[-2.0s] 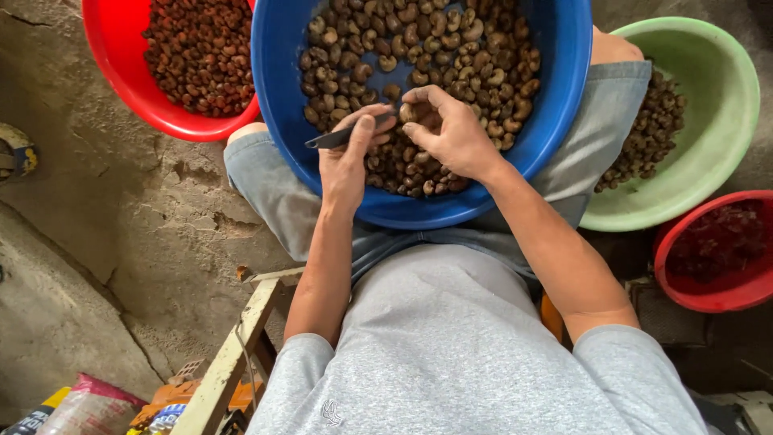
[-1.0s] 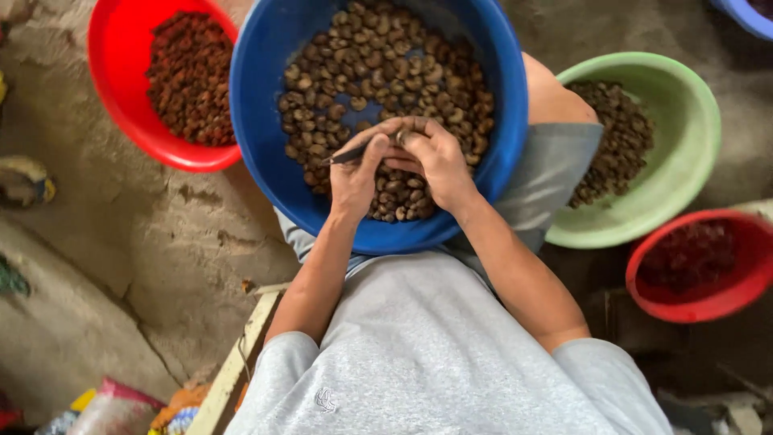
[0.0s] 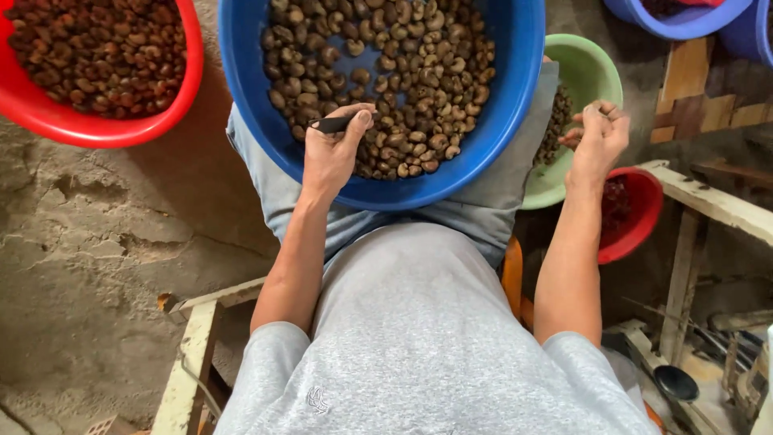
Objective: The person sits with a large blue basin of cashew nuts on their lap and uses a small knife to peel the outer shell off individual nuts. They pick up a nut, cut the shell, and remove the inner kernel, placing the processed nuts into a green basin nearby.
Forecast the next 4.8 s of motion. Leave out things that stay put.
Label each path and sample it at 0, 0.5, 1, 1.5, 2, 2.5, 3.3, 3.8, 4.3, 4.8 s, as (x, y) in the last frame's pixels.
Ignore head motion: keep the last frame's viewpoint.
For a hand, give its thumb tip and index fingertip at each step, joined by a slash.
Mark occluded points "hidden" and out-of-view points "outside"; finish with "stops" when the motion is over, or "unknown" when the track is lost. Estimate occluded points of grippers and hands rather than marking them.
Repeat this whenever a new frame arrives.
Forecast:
small black-handled knife: (338, 123) (334, 127) (321, 125) (339, 129) (338, 128) (339, 129) (335, 124) (327, 123) (316, 127) (320, 122)
left hand: (366, 116)/(371, 109) (363, 119)/(367, 113) (346, 115)/(354, 103) (361, 117)/(374, 103) (361, 113)/(376, 98) (359, 117)/(373, 103) (359, 116)/(365, 104) (351, 112)/(357, 101) (338, 112)/(339, 97) (342, 107)/(348, 92)
right hand: (594, 109)/(599, 102) (447, 75)/(454, 59) (391, 106)/(393, 85) (388, 118)/(386, 100) (387, 111)/(392, 91) (384, 118)/(399, 103) (500, 82)/(507, 75) (533, 70)/(538, 60) (370, 89)/(365, 74) (380, 92)/(377, 77)

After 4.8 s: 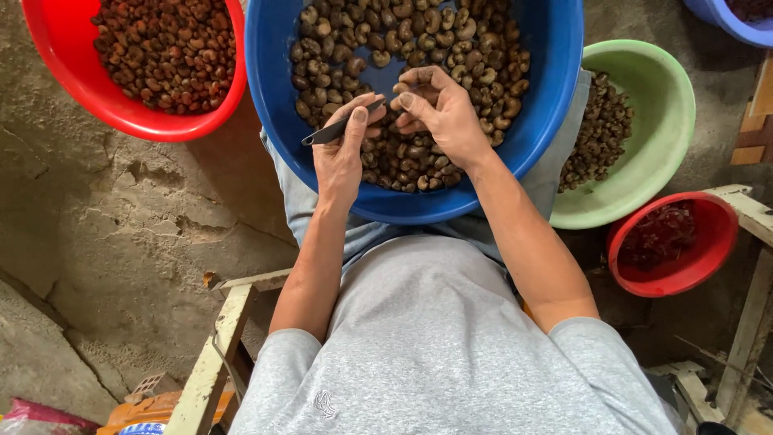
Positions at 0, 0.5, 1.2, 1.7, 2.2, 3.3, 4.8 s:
left hand: (361, 112)/(371, 97) (371, 117)/(384, 102) (372, 119)/(386, 106) (374, 121)/(389, 110) (372, 120)/(385, 103) (356, 122)/(364, 109) (377, 116)/(392, 104)
right hand: (402, 99)/(402, 83) (396, 121)/(397, 95) (388, 125)/(399, 102) (388, 125)/(402, 105) (393, 121)/(397, 101) (625, 104)/(642, 89) (403, 121)/(401, 93)

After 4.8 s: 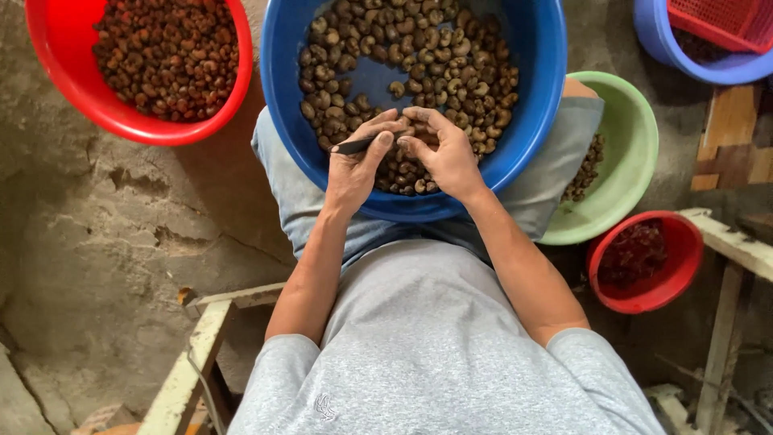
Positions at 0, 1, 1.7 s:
right hand: (407, 138)/(405, 112) (405, 151)/(410, 128) (407, 144)/(410, 123)

